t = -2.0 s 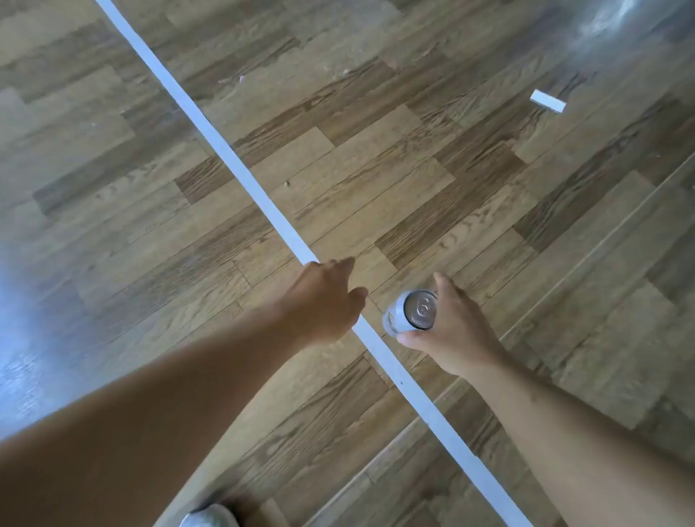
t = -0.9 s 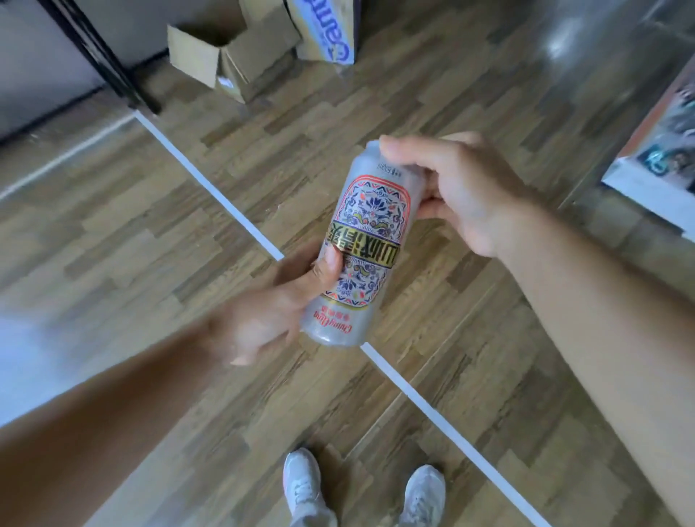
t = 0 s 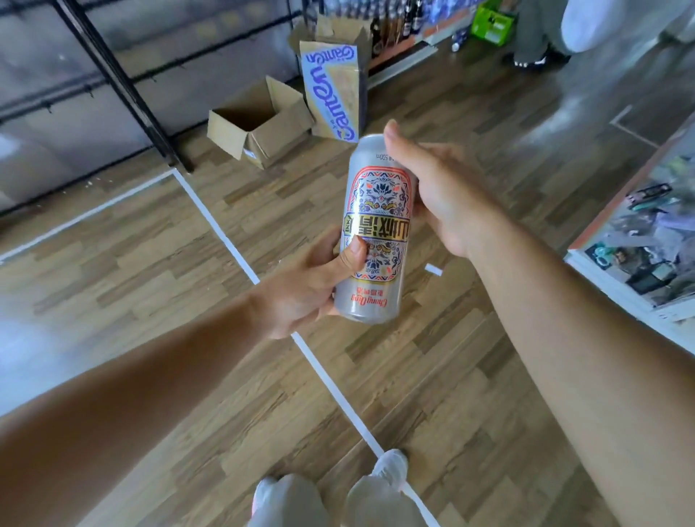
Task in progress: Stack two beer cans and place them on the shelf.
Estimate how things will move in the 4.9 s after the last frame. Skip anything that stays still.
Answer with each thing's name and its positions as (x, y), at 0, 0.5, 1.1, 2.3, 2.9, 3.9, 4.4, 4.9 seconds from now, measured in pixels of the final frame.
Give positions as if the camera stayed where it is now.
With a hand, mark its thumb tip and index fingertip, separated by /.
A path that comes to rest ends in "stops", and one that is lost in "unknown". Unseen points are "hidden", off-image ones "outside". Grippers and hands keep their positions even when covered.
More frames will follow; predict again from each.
silver patterned beer can: (376, 228) (401, 102) (391, 30) outside outside outside outside outside
left hand: (373, 251)/(382, 237) (417, 128)/(414, 134) (405, 29)/(401, 61) outside outside outside outside outside
right hand: (374, 128)/(368, 172) (399, 1)/(398, 56) outside outside outside outside outside outside

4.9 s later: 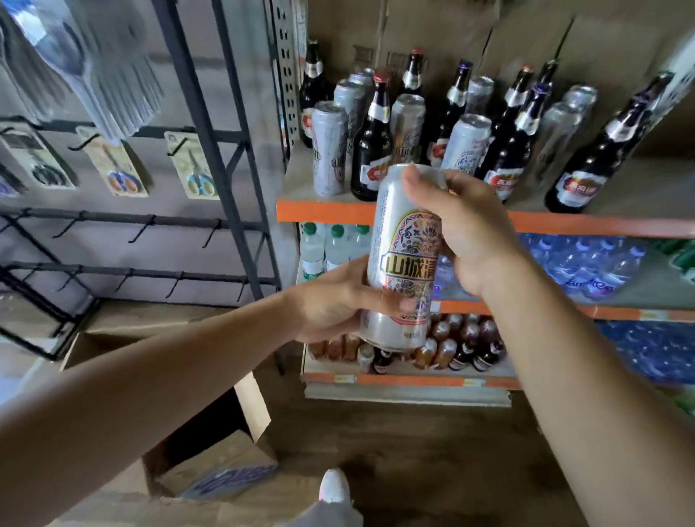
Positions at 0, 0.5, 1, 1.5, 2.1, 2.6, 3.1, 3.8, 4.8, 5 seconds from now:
silver patterned beer can: (404, 259) (391, 189) (426, 163) (420, 148) (446, 107) (497, 32) (500, 65) (505, 54) stops
left hand: (415, 318)/(429, 278) (399, 222)/(415, 200) (446, 182)/(443, 168) (434, 186)/(435, 162) (457, 144)/(455, 126) (469, 143)/(441, 137) (477, 168)/(454, 141) (475, 161)/(460, 136) (466, 155)/(446, 138) (461, 146)/(448, 133)
right hand: (393, 174)/(395, 183) (387, 117)/(391, 122) (423, 95)/(421, 108) (420, 91)/(420, 94) (449, 67)/(443, 60) (495, 5)/outside (499, 38)/(501, 18) (504, 32)/(512, 13) (504, 14)/outside outside

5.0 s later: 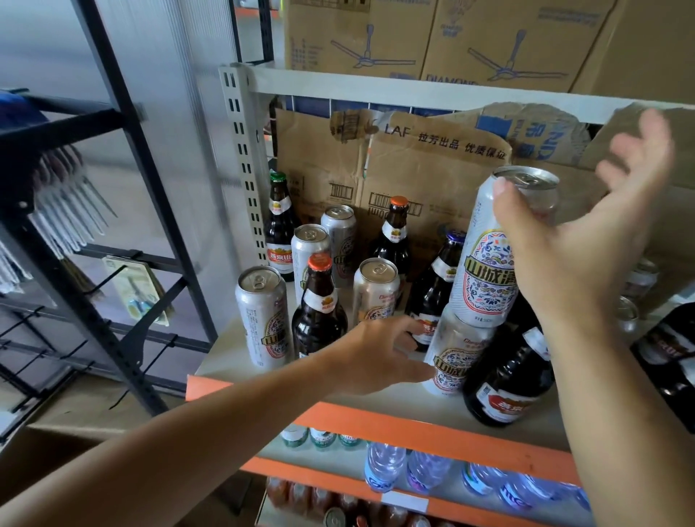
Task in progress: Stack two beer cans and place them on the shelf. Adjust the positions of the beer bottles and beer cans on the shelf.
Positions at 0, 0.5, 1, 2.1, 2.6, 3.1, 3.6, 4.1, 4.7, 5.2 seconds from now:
silver patterned beer can: (264, 318) (264, 318) (264, 318) (308, 299) (324, 295) (322, 293) (334, 292) stops
brown beer bottle with red cap: (319, 319) (319, 319) (312, 331) (373, 345) (373, 343) (374, 340) (372, 338) (387, 349) stops
left hand: (435, 367)/(425, 327) (303, 359)/(319, 346) (245, 324)/(242, 286) (320, 315)/(316, 285) (336, 314)/(320, 285) (321, 326)/(314, 269) (321, 340)/(310, 298) (355, 310)/(335, 319) (503, 292)/(471, 303) (523, 306)/(501, 315)
right hand: (506, 175)/(630, 126) (339, 203)/(344, 194) (289, 274)/(304, 256) (365, 306)/(379, 315) (363, 308)/(381, 315) (364, 310)/(378, 314) (362, 311)/(376, 315) (410, 312)/(413, 295) (623, 235)/(614, 236) (568, 249)/(570, 243)

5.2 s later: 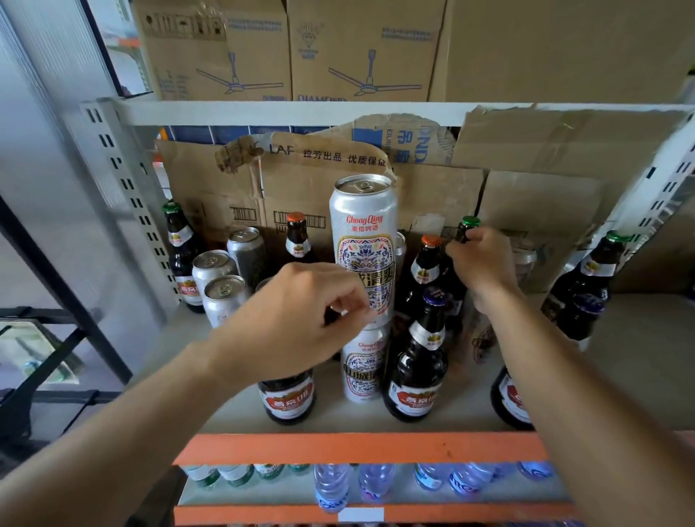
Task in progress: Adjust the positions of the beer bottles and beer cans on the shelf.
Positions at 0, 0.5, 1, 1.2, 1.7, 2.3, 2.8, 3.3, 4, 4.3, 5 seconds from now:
brown beer bottle with green cap: (454, 283) (455, 280) (457, 284) (460, 279) (470, 218) (507, 90) outside outside (46, 162) (64, 244) (129, 296)
left hand: (373, 307)/(360, 318) (326, 300)/(315, 299) (307, 301)/(308, 311) (310, 303)/(310, 310) (312, 267)/(320, 273) (305, 136)/(310, 144) (381, 56)/outside (164, 142)/(181, 85) (120, 256)/(115, 188) (117, 318)/(112, 251) (159, 354)/(151, 306)
right hand: (446, 242)/(451, 236) (451, 238)/(461, 235) (459, 231)/(475, 233) (464, 227)/(478, 234) (482, 143)/(488, 147) outside unknown

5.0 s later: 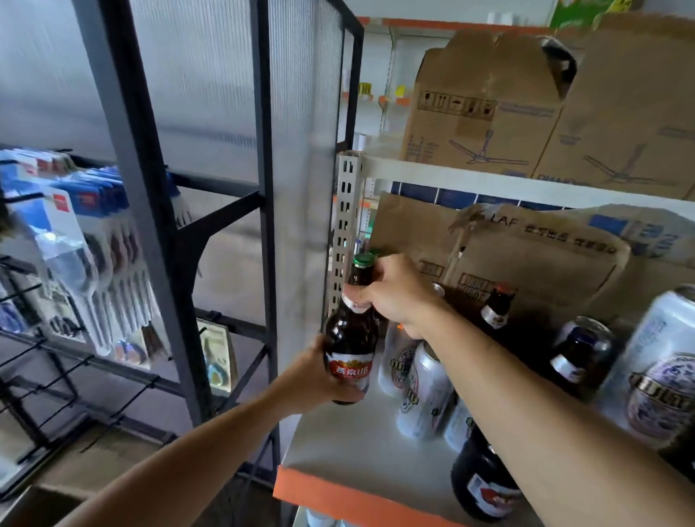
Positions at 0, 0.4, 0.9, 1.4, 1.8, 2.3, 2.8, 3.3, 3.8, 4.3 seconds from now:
silver patterned beer can: (426, 391) (426, 391) (426, 391) (426, 391) (426, 391) (426, 391) (426, 391) (426, 391) (425, 393) (402, 393)
left hand: (362, 400)/(346, 345) (361, 395)/(347, 345) (363, 387)/(349, 324) (358, 384)/(358, 325) (352, 385)/(355, 326) (349, 389)/(340, 344) (349, 389)/(328, 351) (399, 404)/(389, 379) (415, 423)/(401, 380) (420, 449)/(409, 405)
right hand: (340, 291)/(349, 286) (345, 302)/(357, 300) (350, 296)/(366, 300) (356, 292)/(369, 296) (354, 289)/(363, 290) (397, 319)/(403, 313) (410, 335)/(412, 319) (417, 370)/(426, 351) (421, 374)/(425, 357) (400, 330)/(410, 302)

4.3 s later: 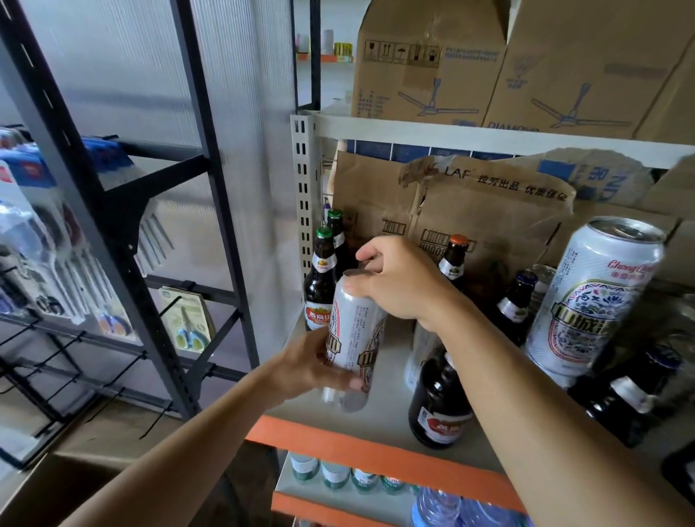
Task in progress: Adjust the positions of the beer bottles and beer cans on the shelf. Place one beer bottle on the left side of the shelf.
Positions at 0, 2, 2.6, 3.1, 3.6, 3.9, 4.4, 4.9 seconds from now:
silver patterned beer can: (354, 339) (405, 367) stops
left hand: (364, 384)/(361, 350) (398, 365)/(395, 310) (651, 312)/(649, 307) outside outside outside outside outside
right hand: (340, 278)/(355, 254) (426, 333)/(415, 318) (630, 305)/(623, 289) outside outside outside outside outside

